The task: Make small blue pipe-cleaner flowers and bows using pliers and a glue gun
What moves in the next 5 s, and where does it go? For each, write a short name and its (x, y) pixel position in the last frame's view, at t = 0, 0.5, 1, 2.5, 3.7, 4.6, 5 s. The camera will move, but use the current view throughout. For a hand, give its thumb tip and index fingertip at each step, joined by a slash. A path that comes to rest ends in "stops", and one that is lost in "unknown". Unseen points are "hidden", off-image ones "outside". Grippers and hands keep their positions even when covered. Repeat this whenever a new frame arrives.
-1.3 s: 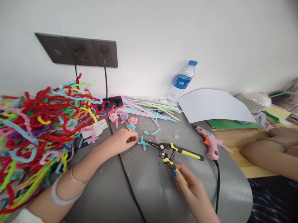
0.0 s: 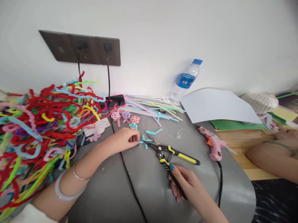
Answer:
left hand: (136, 142)/(136, 144) (134, 143)/(134, 143) (131, 143)/(132, 144) (131, 143)/(132, 143) (130, 143)/(130, 147) stops

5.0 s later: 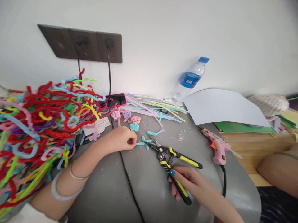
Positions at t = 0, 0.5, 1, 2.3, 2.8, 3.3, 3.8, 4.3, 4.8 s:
left hand: (131, 143)/(131, 148) (133, 146)/(133, 146) (138, 143)/(137, 143) (136, 141)/(138, 142) (134, 142)/(135, 143) stops

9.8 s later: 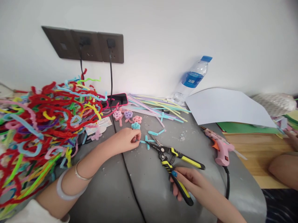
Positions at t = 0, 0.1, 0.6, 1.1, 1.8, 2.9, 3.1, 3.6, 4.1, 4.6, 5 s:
yellow and black pliers: (169, 156) (169, 156) (169, 156) (169, 156) (169, 156) (169, 156) (177, 152) (188, 148) stops
blue pipe-cleaner bow: (147, 142) (147, 142) (147, 142) (147, 142) (147, 142) (147, 142) (148, 142) (151, 143) (155, 155) (157, 156) (157, 160)
left hand: (136, 142)/(136, 142) (136, 142)/(136, 142) (136, 142)/(137, 142) (136, 142)/(137, 143) (136, 142)/(137, 143) (136, 142)/(136, 143) (136, 142)/(136, 142) (138, 139)/(138, 142) (145, 146)/(145, 149) (146, 146)/(147, 149) (146, 148)/(147, 151)
right hand: (171, 171)/(174, 186) (171, 171)/(174, 186) (171, 170)/(175, 185) (171, 170)/(175, 186) (170, 170)/(175, 186) (172, 172)/(178, 186) (179, 168)/(176, 179) (182, 157)/(176, 164) (185, 161)/(185, 163) (173, 160)/(168, 162) (167, 165)/(166, 164)

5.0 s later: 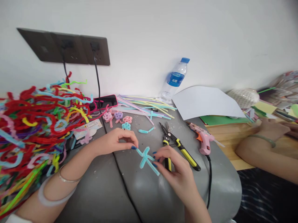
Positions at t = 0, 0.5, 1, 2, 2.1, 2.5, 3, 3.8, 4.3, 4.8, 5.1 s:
blue pipe-cleaner bow: (145, 156) (152, 150) (152, 144) (151, 146) (152, 147) (150, 148) (149, 149) (142, 141) (145, 158) (146, 152) (145, 138)
short blue pipe-cleaner piece: (151, 129) (151, 129) (151, 129) (151, 129) (151, 129) (151, 129) (151, 129) (151, 129) (158, 133) (168, 137) (167, 142)
left hand: (135, 146)/(136, 149) (141, 154)/(143, 141) (147, 151)/(146, 145) (143, 145)/(146, 148) (144, 145)/(146, 147) (144, 144)/(146, 146) (144, 144)/(145, 146) (139, 141)/(138, 145) (139, 150)/(142, 152) (141, 150)/(140, 152) (139, 139)/(141, 141)
right hand: (154, 160)/(154, 159) (157, 153)/(159, 157) (158, 149)/(160, 157) (161, 150)/(159, 148) (160, 150)/(158, 150) (158, 151)/(156, 151) (157, 152)/(154, 154) (160, 132)/(155, 131) (158, 129)/(155, 130) (169, 137)/(169, 137) (172, 143)/(171, 145)

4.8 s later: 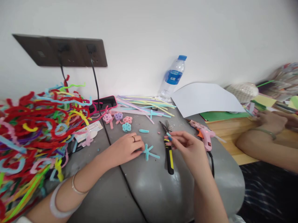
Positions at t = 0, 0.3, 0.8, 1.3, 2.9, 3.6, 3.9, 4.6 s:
blue pipe-cleaner bow: (147, 152) (146, 137) (148, 139) (147, 137) (143, 149) (142, 150) stops
short blue pipe-cleaner piece: (169, 136) (168, 141) (154, 145) (154, 143) (152, 147) stops
pink glue gun: (204, 133) (204, 133) (204, 133) (204, 133) hidden (234, 131) (196, 143) (171, 156)
left hand: (142, 150)/(142, 152) (140, 139)/(142, 141) (141, 140)/(143, 144) (138, 137)/(140, 139) (135, 145)/(136, 148) (134, 146)/(135, 149) stops
right hand: (170, 136)/(170, 135) (173, 141)/(173, 143) (157, 146)/(157, 150) (158, 145)/(158, 148) unknown

